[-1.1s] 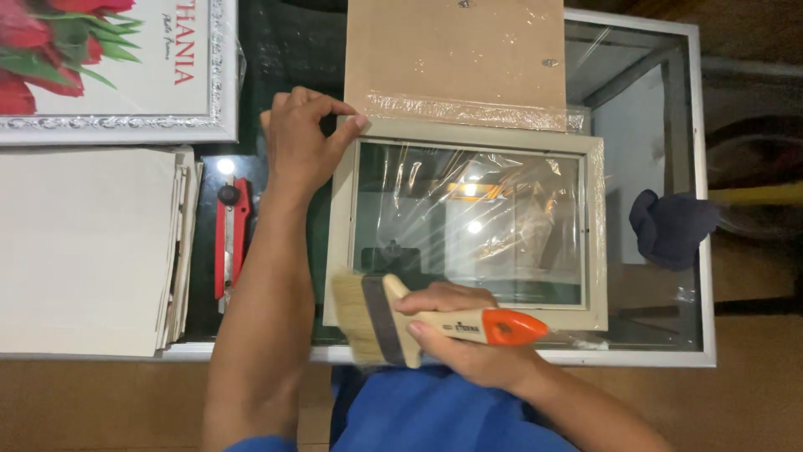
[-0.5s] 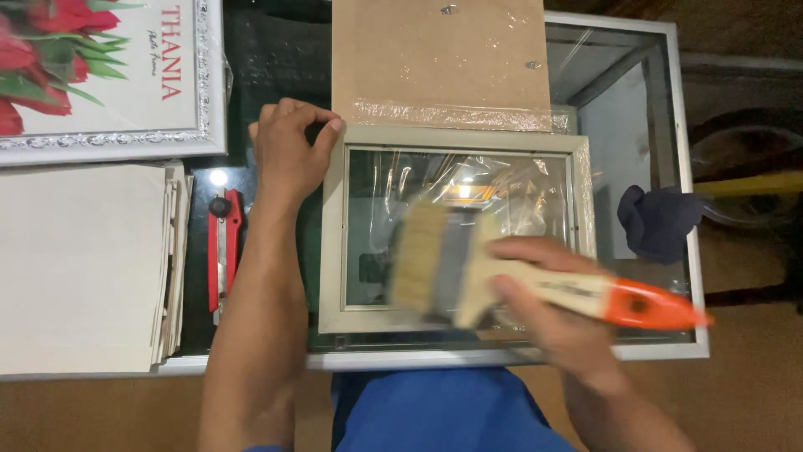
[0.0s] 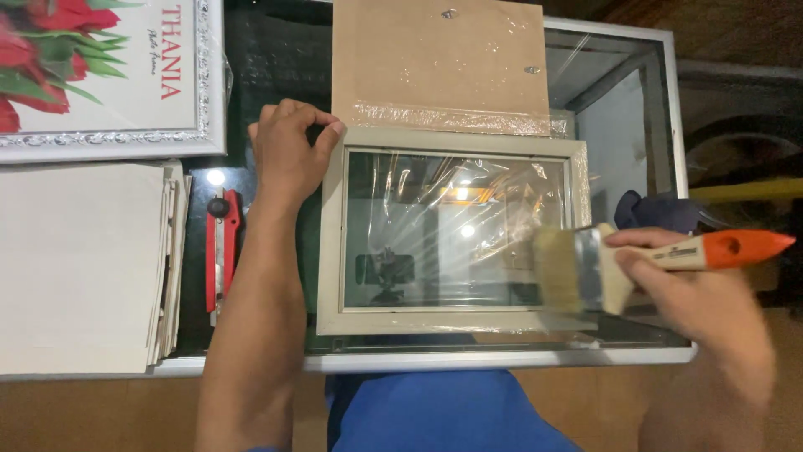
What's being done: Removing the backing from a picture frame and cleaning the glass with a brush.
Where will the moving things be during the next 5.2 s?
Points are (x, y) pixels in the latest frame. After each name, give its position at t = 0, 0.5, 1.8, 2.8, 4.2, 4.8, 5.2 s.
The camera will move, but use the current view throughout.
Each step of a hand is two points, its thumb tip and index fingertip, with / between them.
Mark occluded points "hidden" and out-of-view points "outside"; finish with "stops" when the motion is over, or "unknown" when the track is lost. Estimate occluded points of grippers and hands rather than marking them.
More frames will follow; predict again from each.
wide paintbrush with orange-tipped wooden handle: (640, 259) (445, 218) (503, 202) (644, 206) (519, 327) (407, 209) (412, 386)
left hand: (336, 129)/(333, 129) (334, 128)/(331, 129) (335, 127)/(331, 129) (333, 132)/(331, 135) (328, 115)/(319, 123) (309, 103)/(306, 85) (315, 90)/(305, 74)
right hand: (627, 263)/(614, 243) (431, 222)/(419, 203) (477, 207)/(472, 173) (619, 211)/(621, 173) (505, 339)/(482, 324) (403, 223)/(384, 201) (429, 420)/(445, 402)

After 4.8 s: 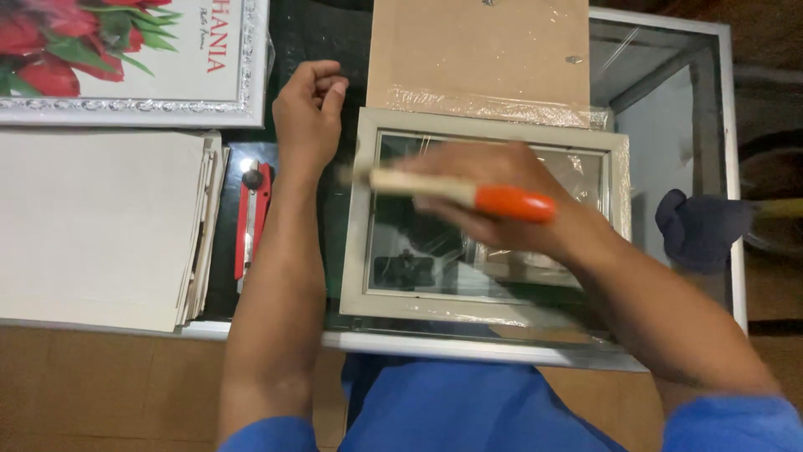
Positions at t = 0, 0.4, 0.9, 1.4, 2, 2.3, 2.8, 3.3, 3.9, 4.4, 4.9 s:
wide paintbrush with orange-tipped wooden handle: (427, 186) (420, 359) (488, 182) (572, 121) (295, 114) (590, 174) (346, 170) (574, 258) (357, 249) (382, 260) (399, 158)
left hand: (339, 88)/(337, 70) (345, 72)/(337, 57) (495, 191)/(504, 166) (579, 125)/(581, 115) (312, 112)/(316, 100) (606, 189)/(606, 180) (368, 179)/(372, 175) (589, 273)/(593, 260) (378, 265)/(383, 256) (396, 276)/(400, 265) (426, 183)/(419, 176)
right hand: (422, 200)/(405, 176) (435, 392)/(453, 379) (554, 197)/(550, 166) (658, 134)/(637, 108) (642, 131)/(619, 112) (679, 126)/(640, 101) (602, 147)/(612, 115) (588, 145)/(579, 127) (595, 152)/(587, 134) stops

